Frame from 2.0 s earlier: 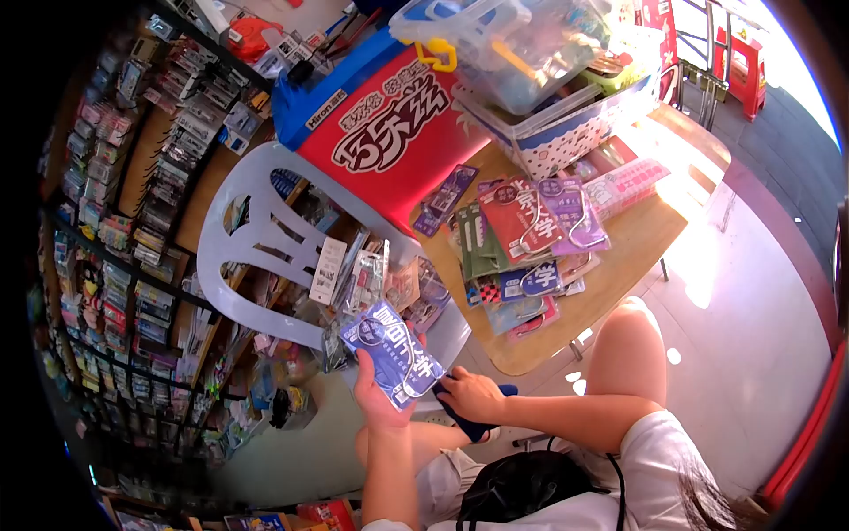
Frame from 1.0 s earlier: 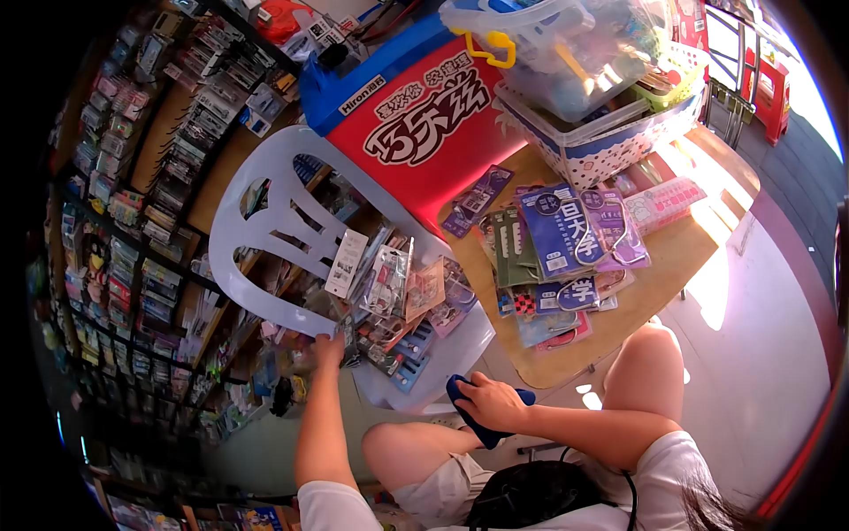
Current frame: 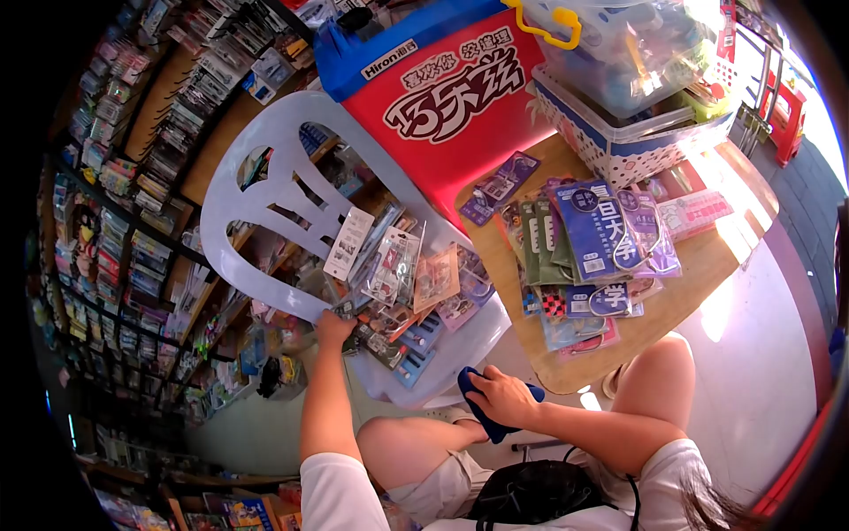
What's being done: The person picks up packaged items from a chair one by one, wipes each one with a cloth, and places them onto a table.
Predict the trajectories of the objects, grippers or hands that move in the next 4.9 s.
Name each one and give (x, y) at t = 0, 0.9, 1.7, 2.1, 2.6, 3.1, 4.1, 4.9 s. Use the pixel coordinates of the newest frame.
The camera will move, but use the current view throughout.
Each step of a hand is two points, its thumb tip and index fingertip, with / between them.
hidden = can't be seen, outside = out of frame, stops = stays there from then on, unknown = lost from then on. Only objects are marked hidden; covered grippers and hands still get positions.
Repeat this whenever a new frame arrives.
dark blue cloth: (495, 414) (490, 412) (504, 413) (506, 406) (498, 416) (498, 403) (491, 407) (474, 402)
green card holder packet: (348, 325) (459, 382) (480, 397) (477, 397) (462, 362) (620, 227) stops
blue card holder packet: hidden (354, 338) (354, 338) (354, 338) (354, 338) (354, 338) (344, 327) (436, 370)
left hand: (356, 321)/(331, 314) (414, 378)/(454, 348) (442, 385)/(472, 361) (461, 387)/(481, 371) (421, 352)/(449, 325) (522, 195)/(500, 185) (356, 334)/(333, 322) (424, 385)/(438, 357)
right hand: (471, 396)/(472, 378) (459, 423)/(447, 400) (474, 391)/(473, 363) (482, 370)/(484, 345) (478, 373)/(480, 368) (478, 367)/(481, 354) (470, 375)/(474, 366) (459, 394)/(462, 366)

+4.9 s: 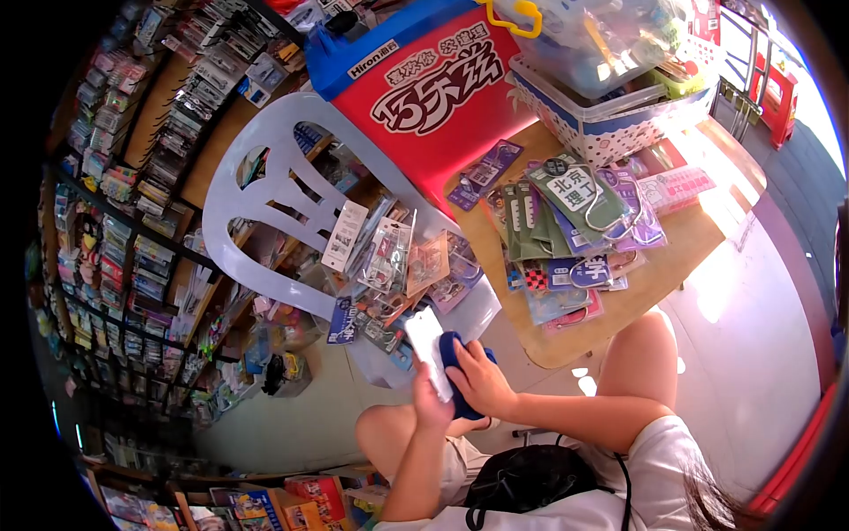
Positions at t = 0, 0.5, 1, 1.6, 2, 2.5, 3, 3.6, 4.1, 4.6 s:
dark blue cloth: (464, 378) (478, 374) (478, 395) (495, 381) (493, 395) (493, 391) (489, 395) (488, 393) (464, 382) (496, 389)
blue card holder packet: (430, 350) (452, 352) (445, 371) (462, 376) (430, 338) (571, 195) stops
blue card holder packet: (344, 320) (344, 320) (344, 320) (344, 320) (344, 320) (344, 320) (344, 315) (340, 319) (440, 364) (454, 365)
left hand: (416, 363)/(430, 337) (445, 363)/(457, 344) (437, 370)/(420, 349) (461, 383)/(472, 361) (405, 346)/(430, 317) (511, 193)/(475, 170) (351, 330)/(334, 317) (343, 338)/(325, 325) (452, 391)/(442, 360) (465, 379)/(470, 364)
right hand: (450, 370)/(452, 344) (460, 356)/(457, 331) (457, 354)/(450, 353) (474, 335)/(477, 318) (465, 359)/(472, 361) (468, 356)/(474, 356) (462, 364)/(468, 363) (463, 364)/(467, 359) (453, 366)/(455, 344) (464, 354)/(464, 330)

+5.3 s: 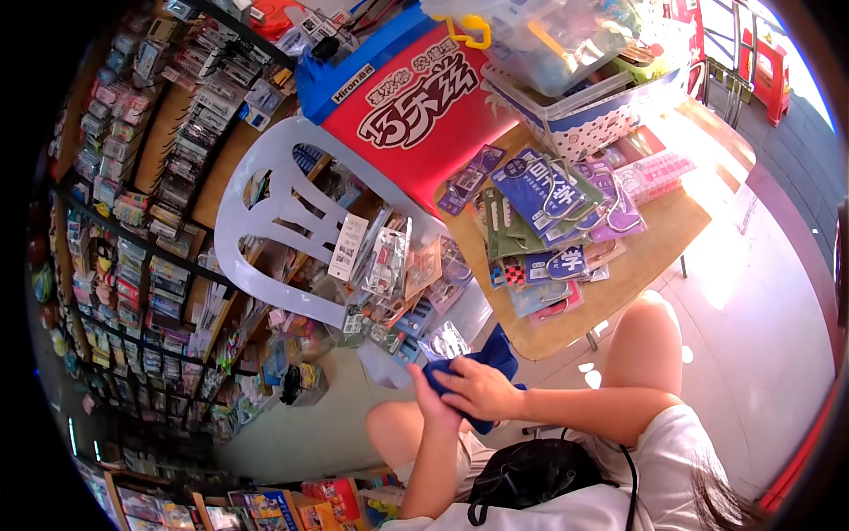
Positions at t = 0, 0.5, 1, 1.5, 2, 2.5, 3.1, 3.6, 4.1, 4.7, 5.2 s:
dark blue cloth: (475, 374) (495, 383) (493, 388) (491, 395) (484, 390) (462, 382) (477, 380) (490, 386) (479, 378) (490, 384) (489, 383)
blue card holder packet: (446, 356) (453, 378) (507, 198) (536, 185) stops
green card holder packet: (354, 325) (354, 325) (354, 325) (354, 325) (354, 318) (345, 351) (457, 340) (448, 372) (455, 347) (462, 269) (553, 182)
left hand: (404, 366)/(447, 348) (449, 380)/(447, 359) (480, 189)/(491, 178) (342, 308)/(331, 304) (363, 341)/(347, 323) (354, 380)/(344, 343) (437, 359)/(468, 341) (440, 382)/(435, 367) (424, 362)/(449, 343) (441, 272)/(447, 249) (360, 252)/(356, 252)
right hand: (448, 395)/(439, 369) (466, 339)/(468, 339) (464, 350)/(472, 351) (460, 360)/(468, 360) (458, 358)/(465, 359) (448, 356)/(448, 342) (454, 367)/(449, 340) (460, 339)/(451, 344) (451, 373)/(441, 352) (467, 347)/(468, 341) (465, 345)/(467, 343)

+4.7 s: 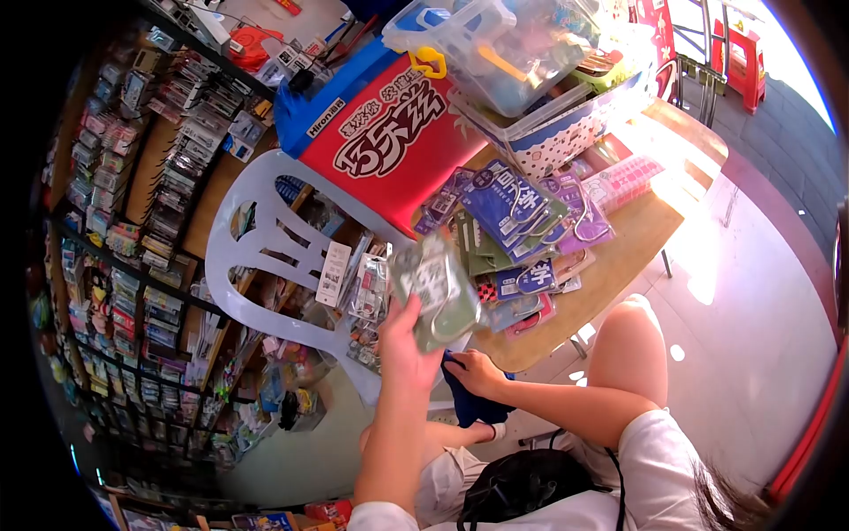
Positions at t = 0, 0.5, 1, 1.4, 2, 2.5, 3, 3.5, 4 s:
dark blue cloth: (475, 398) (474, 397) (470, 400) (463, 398) (458, 397) (465, 418) (446, 397) (461, 385) (456, 390)
green card holder packet: (435, 291) (519, 200) stops
narrow gray-green stationery packet: (363, 353) (363, 353) (371, 357) (359, 371) (421, 398) (381, 387) (403, 373) (391, 384) (404, 381)
left hand: (413, 295)/(418, 272) (342, 279)/(339, 278) (359, 340)/(345, 349) (344, 360)/(338, 360) (413, 393)/(402, 374) (346, 382)/(366, 357) (378, 377)/(398, 353) (354, 381)/(378, 353) (373, 382)/(398, 352)
right hand: (450, 364)/(451, 359) (448, 362)/(450, 360) (444, 368)/(448, 364) (439, 368)/(442, 361) (432, 396)/(426, 376) (442, 410)/(441, 401) (433, 408)/(424, 387) (448, 395)/(441, 385) (442, 390)/(433, 378)

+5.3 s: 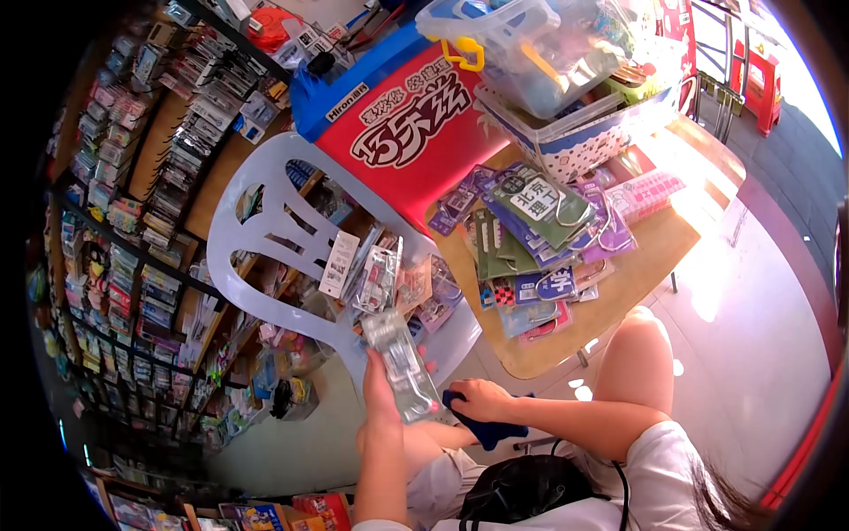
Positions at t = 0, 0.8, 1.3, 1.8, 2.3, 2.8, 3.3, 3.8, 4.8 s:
dark blue cloth: (486, 423) (482, 406) (479, 411) (484, 399) (458, 389) (439, 383) (453, 377) (457, 377) (463, 408)
narrow gray-green stationery packet: (402, 365) (468, 181) stops
narrow pink and clear packet with white back: (340, 264) (340, 264) (340, 264) (339, 253) (315, 294) (391, 363) (402, 377) (413, 381) (419, 383)
left hand: (368, 348)/(395, 337) (399, 182)/(394, 183) (345, 296)/(329, 287) (343, 276)/(332, 256) (313, 303)/(316, 295) (374, 372)/(410, 360) (381, 377)/(412, 364) (387, 391)/(421, 373) (398, 400)/(419, 376)
right hand: (454, 403)/(453, 395) (453, 390)/(451, 380) (452, 396)/(451, 386) (461, 381)/(462, 372) (444, 374)/(442, 362) (428, 412)/(415, 402) (437, 412)/(425, 401) (435, 399)/(425, 388) (442, 384)/(436, 376)

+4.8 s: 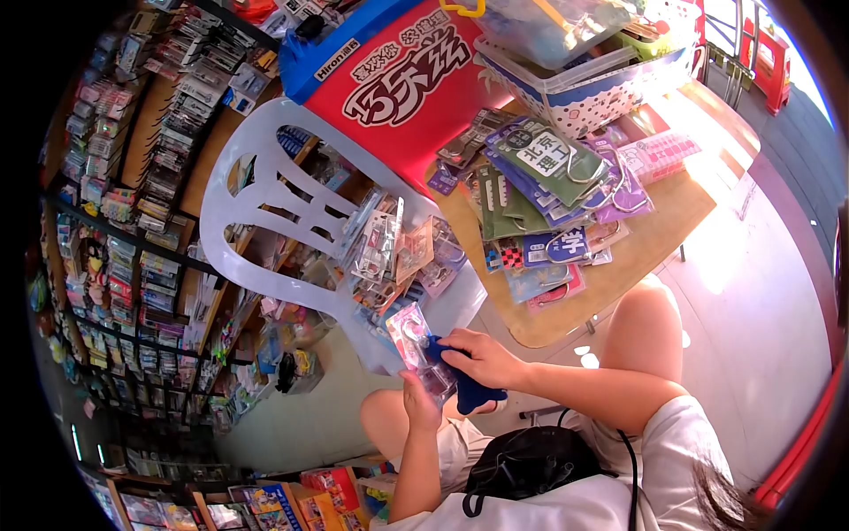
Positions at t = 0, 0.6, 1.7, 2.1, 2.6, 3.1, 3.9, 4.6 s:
dark blue cloth: (468, 380) (498, 413) (510, 386) (509, 380) (504, 373) (500, 368) (434, 332) (470, 353)
narrow pink and clear packet with white back: (422, 353) (409, 348) (401, 317) (450, 164) (485, 139) stops
clear plastic case with white label: (358, 226) (358, 226) (358, 226) (358, 226) (358, 226) (362, 219) (374, 319) (389, 332)
left hand: (400, 372)/(422, 345) (385, 363)/(424, 341) (379, 318)/(408, 308) (435, 147)/(436, 141) (350, 223)/(342, 220) (356, 237)/(346, 225) (343, 335)/(367, 311) (355, 352)/(387, 315)
right hand: (446, 355)/(439, 346) (457, 384)/(460, 384) (462, 368)/(463, 366) (459, 368)/(464, 364) (457, 370)/(460, 365) (458, 362)/(461, 358) (432, 351)/(421, 321) (460, 373)/(444, 350)

